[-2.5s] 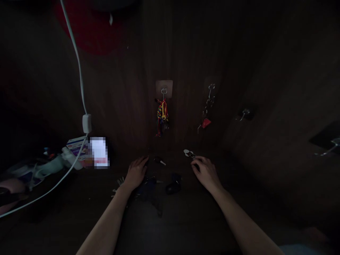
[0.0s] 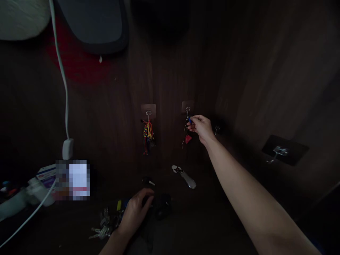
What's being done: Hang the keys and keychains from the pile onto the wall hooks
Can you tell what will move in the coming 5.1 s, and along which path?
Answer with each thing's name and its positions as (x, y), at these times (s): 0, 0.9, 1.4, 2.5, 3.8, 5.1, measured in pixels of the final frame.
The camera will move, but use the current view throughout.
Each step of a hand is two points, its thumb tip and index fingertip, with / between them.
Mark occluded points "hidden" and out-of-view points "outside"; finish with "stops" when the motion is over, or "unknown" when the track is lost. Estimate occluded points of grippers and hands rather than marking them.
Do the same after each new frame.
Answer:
key with blue fob: hidden hidden hidden (131, 197) (130, 202) (147, 195)
left hand: (151, 197)/(154, 194) (150, 197)/(153, 194) (131, 186)/(133, 181) (129, 185)/(128, 188) (131, 206)/(137, 196) (144, 195)/(140, 197)
right hand: (190, 118)/(191, 120) (189, 127)/(191, 128) (174, 168)/(175, 169) (167, 186)/(165, 188) (164, 187)/(162, 189) (154, 194)/(151, 188)

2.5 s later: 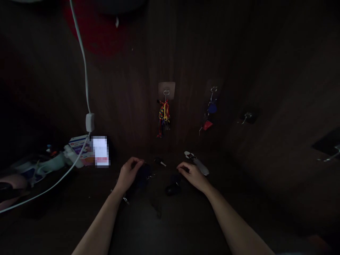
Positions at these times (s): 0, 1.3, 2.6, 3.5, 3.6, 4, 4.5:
key with blue fob: (144, 173) (143, 176) (159, 173) (158, 174) (160, 174) (176, 172) (202, 157)
left hand: (143, 162)/(142, 164) (144, 180)/(150, 173) (156, 173)/(153, 174) (158, 171)/(154, 173) (159, 172)/(156, 175) (160, 171)/(159, 171) (163, 173)/(161, 174)
right hand: (179, 169)/(176, 170) (176, 169)/(174, 171) (166, 174)/(163, 168) (166, 173)/(162, 170) (167, 171)/(164, 168) (177, 164)/(176, 161) (210, 143)/(205, 147)

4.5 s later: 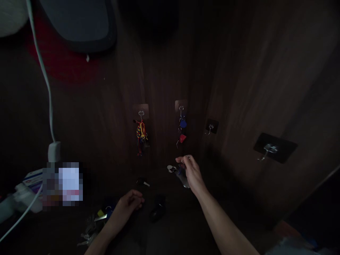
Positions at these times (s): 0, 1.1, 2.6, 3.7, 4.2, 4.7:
key with blue fob: (181, 170) (182, 125) (181, 128) stops
key with blue fob: (108, 208) (108, 208) (108, 208) (115, 205) (136, 199) (144, 197)
left hand: (143, 196)/(142, 197) (142, 199)/(142, 199) (107, 188)/(108, 185) (117, 203)/(117, 207) (133, 187)/(132, 193) (137, 189)/(137, 194)
right hand: (184, 156)/(181, 161) (183, 122)/(185, 122) (173, 176)/(170, 176) (169, 178)/(166, 179) (166, 179)/(162, 180) (147, 206)/(141, 188)

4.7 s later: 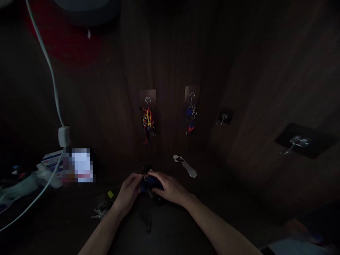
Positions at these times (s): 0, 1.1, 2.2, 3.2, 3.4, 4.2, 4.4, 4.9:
key with blue fob: (150, 183) (155, 174) (152, 177) (188, 149) (194, 122) (190, 118) (192, 119) (191, 122)
left hand: (143, 175)/(143, 180) (148, 181)/(150, 175) (142, 177)/(142, 178) (148, 183)/(149, 180) (149, 185)/(151, 183) stops
right hand: (153, 192)/(147, 174) (162, 172)/(159, 172) (158, 176)/(157, 178) (191, 137)/(190, 140) (200, 109)/(200, 113) (194, 115)/(194, 110) (194, 123)/(195, 117) (180, 155)/(177, 156)

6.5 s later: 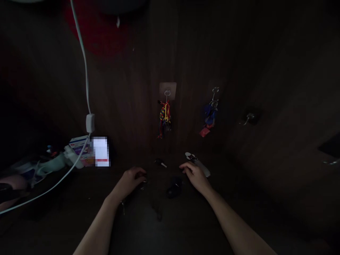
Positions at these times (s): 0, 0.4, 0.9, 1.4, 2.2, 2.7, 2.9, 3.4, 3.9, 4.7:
small dark key on ring: (143, 182) (157, 173) (164, 178) (169, 174) (213, 149) (244, 127) (242, 129) (243, 128) stops
left hand: (143, 178)/(147, 175) (154, 169)/(155, 170) (161, 174)/(162, 177) (162, 170)/(165, 172) (160, 180)/(165, 176) (161, 179)/(166, 177) (161, 179)/(166, 177) (161, 179)/(166, 177) (160, 179)/(166, 177) (151, 172)/(154, 171)
right hand: (184, 167)/(179, 169) (181, 167)/(175, 170) (162, 184)/(163, 178) (170, 170)/(169, 175) (215, 148)/(213, 150) (245, 125)/(242, 127) (241, 128)/(239, 130) (240, 129)/(239, 132) (220, 144)/(218, 146) (179, 170)/(176, 171)

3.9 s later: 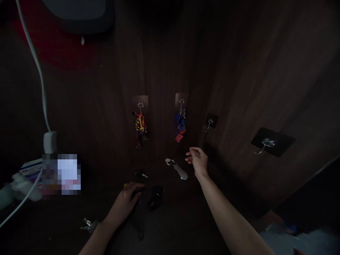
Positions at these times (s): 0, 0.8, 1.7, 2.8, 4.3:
black car key with blue fob: (156, 198) (156, 198) (151, 188) (149, 187) (203, 137)
left hand: (139, 192)/(145, 188) (129, 186)/(133, 185) (144, 190)/(147, 182) (141, 183)/(145, 181) (142, 191)/(146, 191)
right hand: (190, 147)/(190, 149) (157, 179)/(155, 180) (152, 181)/(153, 183) (151, 181)/(148, 179) (206, 132)/(207, 130)

